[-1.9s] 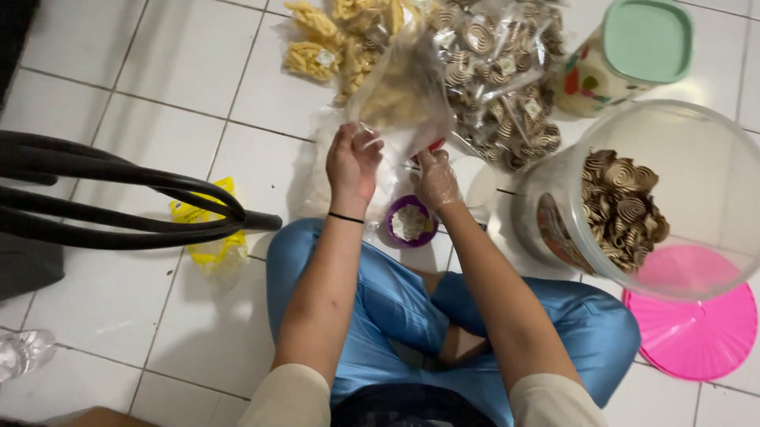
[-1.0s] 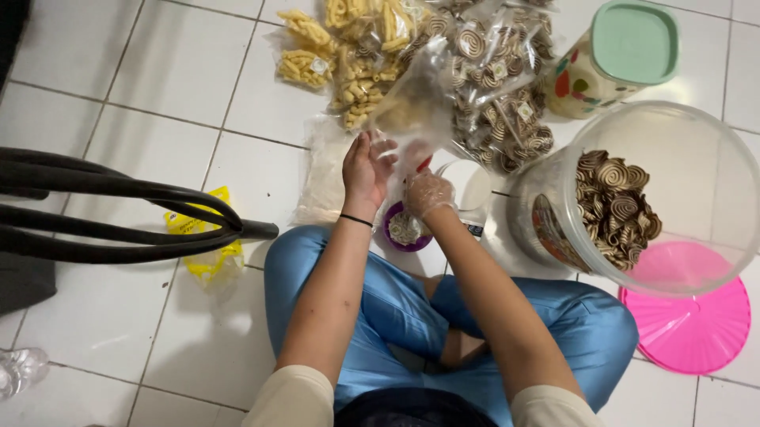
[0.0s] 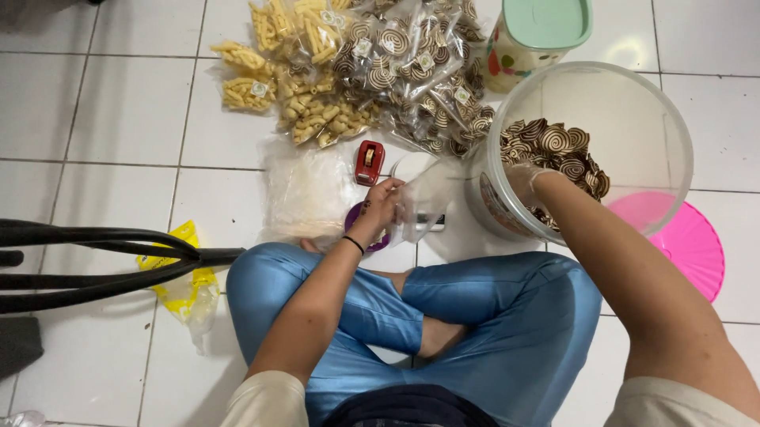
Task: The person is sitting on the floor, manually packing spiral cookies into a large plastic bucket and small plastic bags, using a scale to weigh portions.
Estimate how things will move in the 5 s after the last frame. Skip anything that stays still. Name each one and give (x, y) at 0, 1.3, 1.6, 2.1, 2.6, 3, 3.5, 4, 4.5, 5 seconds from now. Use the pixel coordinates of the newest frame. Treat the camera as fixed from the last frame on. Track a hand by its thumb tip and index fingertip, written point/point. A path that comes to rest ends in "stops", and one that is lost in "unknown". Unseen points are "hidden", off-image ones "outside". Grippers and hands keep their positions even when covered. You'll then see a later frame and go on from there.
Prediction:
small clear plastic bag: (422, 198) (411, 188) (420, 183) (430, 189) (431, 187) (418, 177) (416, 161) (422, 160) (420, 161) (418, 165)
handful of brown spiral cookies: hidden hidden (522, 165) (522, 155) (445, 186) (411, 193) (395, 181) (398, 190) (411, 200) (408, 201)
left hand: (400, 187)/(407, 185) (397, 182)/(405, 182) (396, 181)/(404, 179) (395, 182)/(403, 180) (395, 175)/(402, 174) (395, 173)/(400, 172) (387, 166)/(385, 158) (387, 172)/(379, 152) (407, 192)/(404, 185) (395, 180)/(398, 181)
right hand: (503, 190)/(507, 163) (504, 192)/(504, 189) (523, 173)/(518, 171) (521, 168)/(516, 154) (443, 191)/(434, 149) (431, 177)/(416, 135) (447, 142)/(459, 133) (424, 191)/(422, 182) (417, 194)/(423, 167) (427, 179)/(428, 176)

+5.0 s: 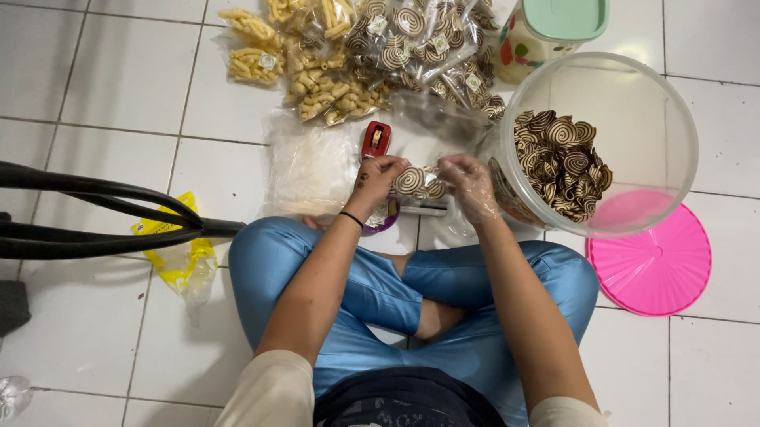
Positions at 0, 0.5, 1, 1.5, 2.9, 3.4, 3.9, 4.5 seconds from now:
small clear plastic bag: (430, 148) (426, 145) (424, 149) (431, 139) (427, 143) (423, 140) (414, 150) (421, 179)
handful of brown spiral cookies: (418, 184) (419, 177) (416, 183) (423, 169) (420, 168) (414, 167) (388, 164) hidden
left hand: (406, 162)/(408, 164) (400, 157)/(406, 160) (393, 152)/(393, 170) (386, 148)/(381, 152) (391, 178)/(388, 178) (395, 172)/(392, 175) (388, 139)/(381, 135) (415, 165)/(400, 170)
right hand: (439, 163)/(440, 160) (449, 162)/(450, 162) (442, 170)/(444, 168) (450, 158)/(453, 154) (448, 177)/(462, 156) (436, 149)/(441, 144) (399, 197)/(410, 176) (430, 190)/(437, 189)

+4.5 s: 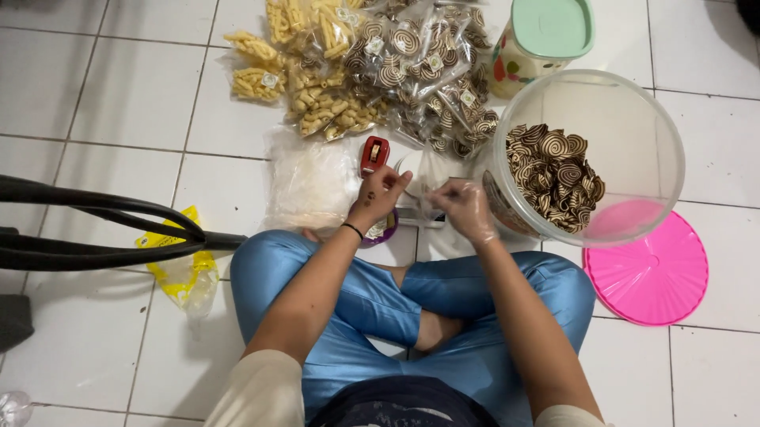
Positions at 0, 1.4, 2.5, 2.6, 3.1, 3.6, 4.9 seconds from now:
small clear plastic bag: (418, 190) (430, 220) (445, 218) (444, 215) (430, 210) (430, 211) (433, 189)
left hand: (412, 177)/(398, 181) (424, 214)/(419, 219) (414, 179)/(425, 187) (412, 177)/(422, 185) (405, 177)/(420, 187) (404, 174)/(419, 184) (385, 161)/(397, 165)
right hand: (426, 200)/(433, 199) (430, 207)/(429, 204) (511, 179)/(498, 173) (531, 161)/(522, 152) (509, 218)/(504, 196) (528, 225)/(528, 222) (467, 196)/(485, 209)

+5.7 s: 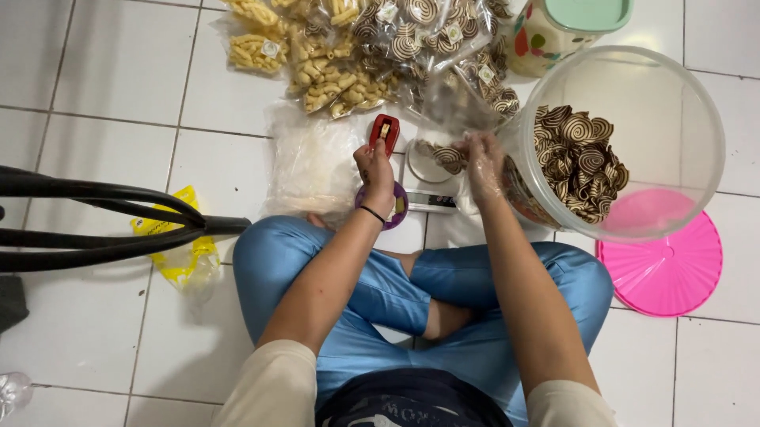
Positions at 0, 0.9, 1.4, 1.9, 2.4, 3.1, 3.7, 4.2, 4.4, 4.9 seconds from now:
small clear plastic bag: (451, 125) (437, 136) (437, 136) (436, 135) (430, 132) (431, 170) stops
handful of brown spiral cookies: (445, 155) (427, 165) (427, 165) (428, 163) (415, 156) (400, 165) (402, 166) stops
left hand: (380, 135)/(370, 143) (379, 160)/(373, 160) (392, 168)/(388, 166) (397, 168)/(392, 166) (402, 139)/(399, 155) (405, 143)/(402, 141) (394, 138)/(406, 147) stops
right hand: (465, 132)/(463, 138) (459, 188)/(463, 171) (457, 189)/(462, 174) (449, 166)/(473, 142) (438, 145)/(439, 151) (450, 170)/(456, 176) (527, 163)/(526, 148) (520, 180)/(514, 167) (521, 179)/(515, 169) (526, 175)/(520, 170)

